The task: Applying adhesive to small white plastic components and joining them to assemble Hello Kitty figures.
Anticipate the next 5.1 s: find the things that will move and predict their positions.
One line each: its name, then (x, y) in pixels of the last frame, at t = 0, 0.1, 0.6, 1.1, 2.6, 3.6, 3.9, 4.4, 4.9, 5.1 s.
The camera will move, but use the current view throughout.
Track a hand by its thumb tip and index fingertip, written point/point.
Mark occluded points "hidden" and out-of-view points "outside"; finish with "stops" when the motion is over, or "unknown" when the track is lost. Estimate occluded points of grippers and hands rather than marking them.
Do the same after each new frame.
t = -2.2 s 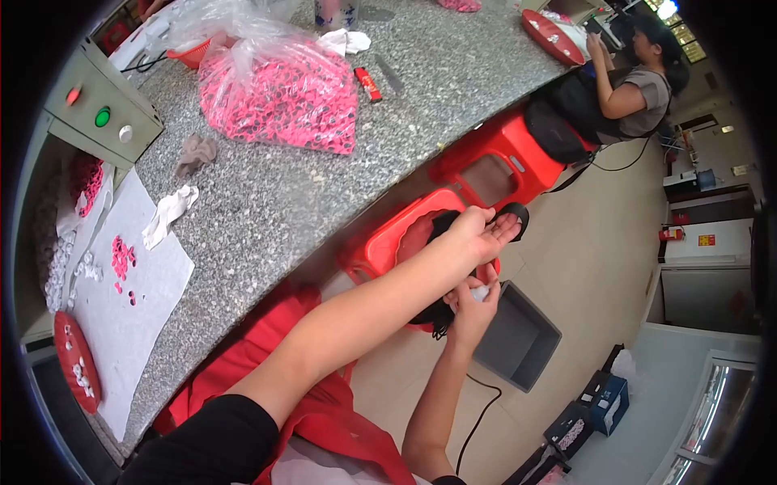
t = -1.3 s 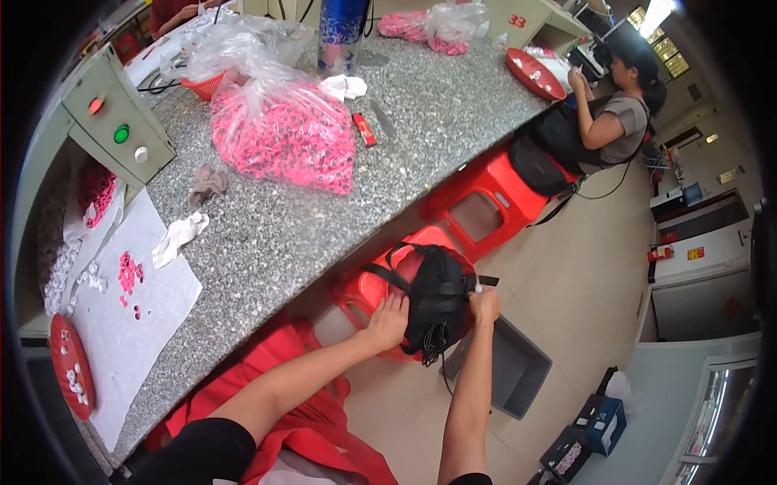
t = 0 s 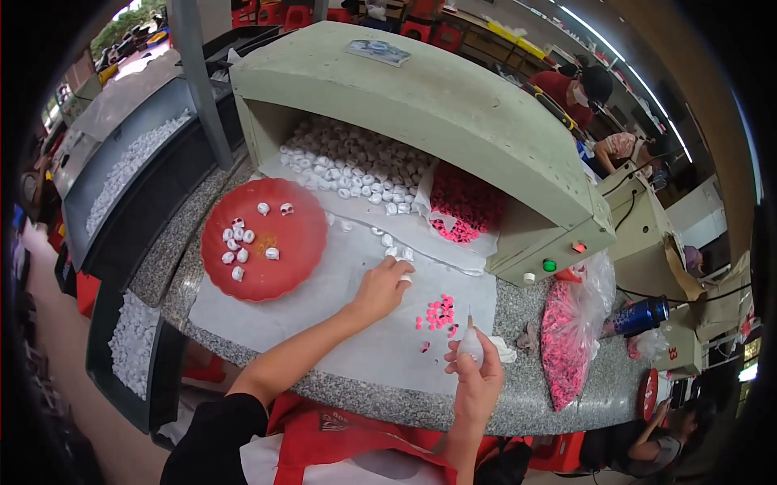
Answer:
glue bottle: (470, 346) (473, 340) (468, 389) (475, 385) (450, 408) stops
white plastic kitty head: (404, 279) (415, 292) (421, 318) (419, 327) (410, 338) stops
left hand: (408, 288)/(409, 270) (410, 294)/(415, 278) (418, 329)/(421, 302) (414, 339)/(420, 303) (404, 354)/(409, 326) (404, 353)/(410, 326) (397, 353)/(408, 328) (396, 356)/(404, 325) stops
right hand: (462, 353)/(473, 330) (468, 348)/(479, 328) (459, 388)/(475, 370) (469, 388)/(481, 367) (436, 404)/(457, 387) stops

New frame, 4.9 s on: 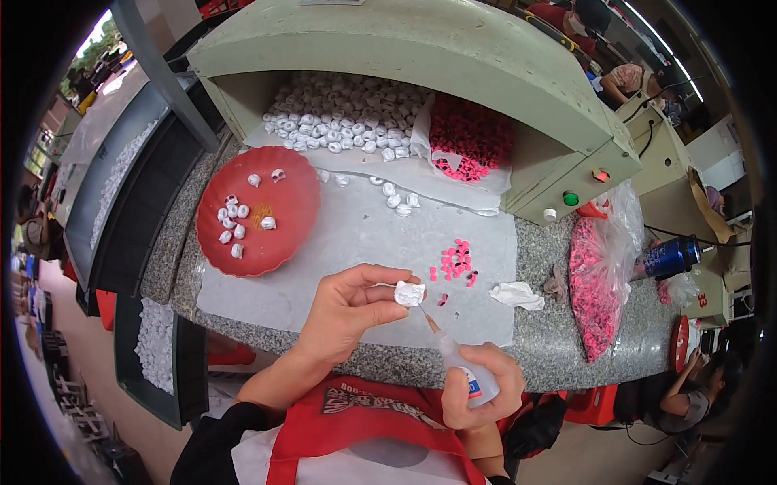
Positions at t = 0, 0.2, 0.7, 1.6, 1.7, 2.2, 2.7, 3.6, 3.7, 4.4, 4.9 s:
glue bottle: (470, 373) (466, 374) (470, 306) (475, 321) (473, 317) (464, 331) (464, 330) (469, 315) (467, 310) (420, 294) (467, 315)
white plastic kitty head: (409, 293) (412, 295) (412, 284) (424, 303) (425, 303) (424, 308) (423, 308) (425, 309) (422, 306) (305, 238) (277, 191)
small pink and black plastic insert: (443, 298) (443, 298) (443, 298) (428, 315) (426, 313) hidden hidden hidden hidden hidden hidden
left hand: (401, 313)/(404, 276) (403, 314)/(406, 277) (402, 300)/(405, 268) (413, 318)/(424, 292) (414, 321)/(426, 294) (411, 320)/(422, 294) (414, 316)/(423, 294) (418, 320)/(417, 296) (419, 318)/(418, 292) (313, 249)/(304, 229) (393, 200)/(387, 190)
right hand: (453, 366)/(471, 347) (451, 366)/(467, 347) (458, 303)/(460, 298) (437, 319)/(444, 311) (435, 317)/(442, 312) (425, 320)/(434, 300) (426, 317)/(434, 304) (430, 315)/(436, 297) (431, 313)/(435, 295) (397, 279)/(398, 270) (438, 308)/(455, 287)

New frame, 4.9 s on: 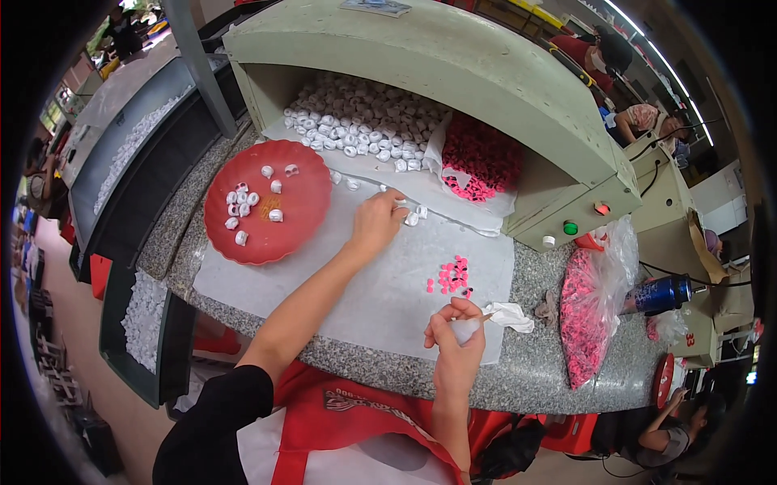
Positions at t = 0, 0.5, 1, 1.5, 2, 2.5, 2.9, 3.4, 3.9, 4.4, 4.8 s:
glue bottle: (461, 330) (471, 354) (456, 368) (455, 367) (455, 370) (457, 372) (459, 374) (492, 321) (482, 307) (486, 338) (492, 338)
white plastic kitty head: (402, 206) (422, 287) (416, 293) (415, 292) (412, 291) (414, 294) (411, 293) (415, 296) (423, 303) stops
small pink and black plastic insert: (467, 293) (467, 293) (467, 293) (467, 293) (467, 293) (467, 293) (467, 293) (467, 293) (455, 307) (440, 323) (456, 327)
left hand: (402, 212)/(398, 201) (413, 298)/(420, 273) (410, 308)/(413, 278) (408, 305)/(411, 279) (409, 302)/(413, 281) (410, 309)/(411, 280) (406, 308)/(407, 279) (407, 311)/(412, 281) (413, 317)/(421, 288) stops
right hand: (435, 320)/(453, 302) (460, 353)/(478, 332) (439, 357)/(463, 341) (438, 355)/(461, 341) (439, 358)/(458, 342) (441, 363)/(463, 346) (444, 361)/(464, 346) (487, 315)/(491, 304) (465, 303)/(475, 299) (450, 330)/(452, 320) (462, 332)/(459, 318)

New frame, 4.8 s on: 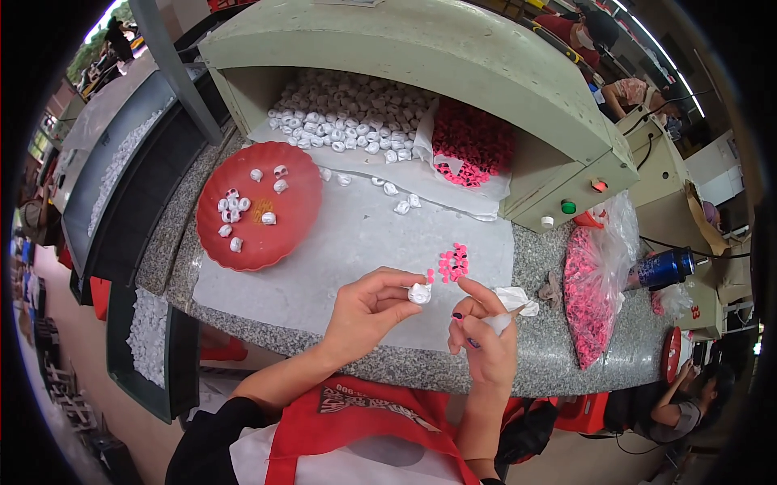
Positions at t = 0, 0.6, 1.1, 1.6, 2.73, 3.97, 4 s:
glue bottle: (495, 324) (487, 336) (476, 325) (467, 329) (464, 327) (456, 321) (460, 322)
small pink and black plastic insert: (458, 315) (437, 322) (426, 314) (420, 314) (428, 305) (415, 304) (417, 300)
right hand: (464, 320)/(460, 306) (445, 329)/(443, 314) (431, 317)/(440, 311) (423, 318)/(434, 300) (427, 311)/(432, 297) stops

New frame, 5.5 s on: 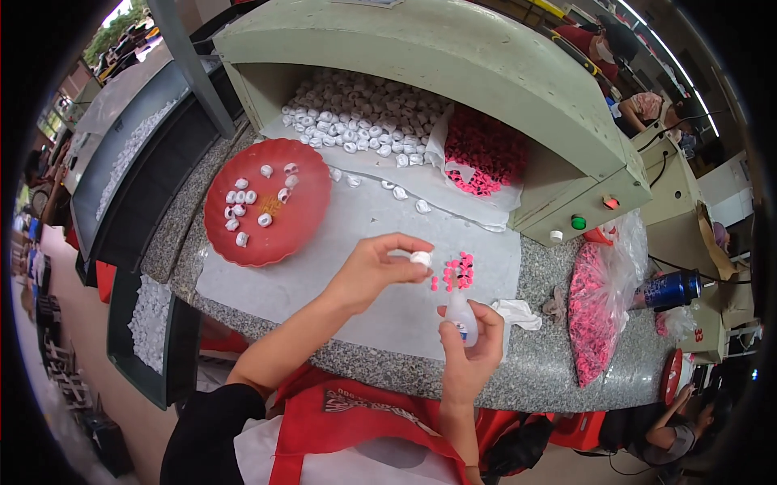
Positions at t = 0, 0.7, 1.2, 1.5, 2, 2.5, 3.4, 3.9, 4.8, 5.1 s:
glue bottle: (460, 320) (459, 368) (453, 369) (455, 371) (453, 369) (449, 368) (461, 376) (507, 328) (489, 363) (485, 293)
white plastic kitty head: (420, 259) (416, 293) (416, 292) (412, 288) (413, 292) (413, 293) (411, 295) (416, 300) (427, 289) (423, 299)
crumpled white tissue: (518, 314) (518, 314) (518, 314) (518, 314) (518, 314) (518, 314) (518, 314) (518, 314) (459, 346) (522, 307)
left hand: (421, 265)/(424, 249) (411, 305)/(416, 276) (410, 305)/(419, 277) (407, 302)/(416, 276) (405, 304)/(415, 279) (404, 307)/(413, 278) (405, 314)/(408, 279) (407, 321)/(417, 288) (418, 305)/(424, 281) (413, 311)/(416, 285)
right hand: (446, 327)/(469, 306) (444, 366)/(462, 347) (441, 360)/(462, 345) (442, 361)/(459, 345) (440, 360)/(459, 343) (436, 360)/(456, 342) (447, 367)/(465, 351) (501, 334)/(507, 317) (467, 342)/(469, 336) (478, 287)/(484, 283)

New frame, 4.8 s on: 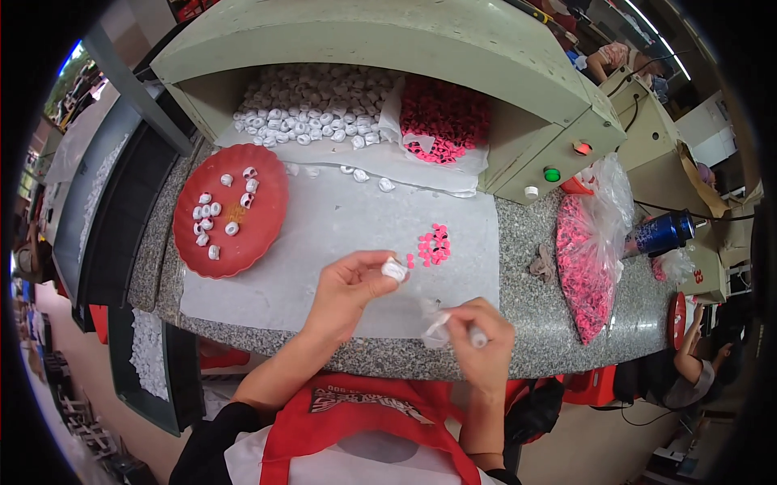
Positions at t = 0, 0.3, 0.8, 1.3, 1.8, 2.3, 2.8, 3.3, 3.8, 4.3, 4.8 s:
glue bottle: (477, 336) (467, 263) (458, 242) (455, 303) (439, 309) (445, 317) (448, 317) (451, 314) (445, 313) (454, 311) (446, 315)
white plastic kitty head: (395, 269) (392, 279) (387, 284) (395, 280) (392, 278) (394, 296) (396, 299) (397, 295) (396, 293) (407, 301) (396, 296)
small pink and black plastic insert: hidden hidden (439, 245) (400, 291) (390, 289) (398, 305) (400, 304) (401, 304) (398, 302) hidden hidden
crumpled white tissue: (435, 325) (497, 273) stops
left hand: (393, 286)/(395, 261) (387, 294)/(385, 266) (385, 299)/(384, 269) (394, 294)/(394, 267) (389, 302)/(390, 265) (386, 306)/(395, 281) (389, 308)/(397, 289) (386, 307)/(400, 279) (385, 305)/(399, 277) (393, 313)/(398, 291) (382, 304)/(390, 282)
right hand: (451, 318)/(452, 311) (457, 258)/(464, 252) (444, 246)/(454, 243) (414, 290)/(414, 282) (405, 290)/(410, 284) (400, 309)/(408, 290) (400, 310)/(409, 298) (404, 307)/(409, 289) (404, 305)/(410, 288) (406, 316)/(417, 293) (396, 310)/(412, 293)

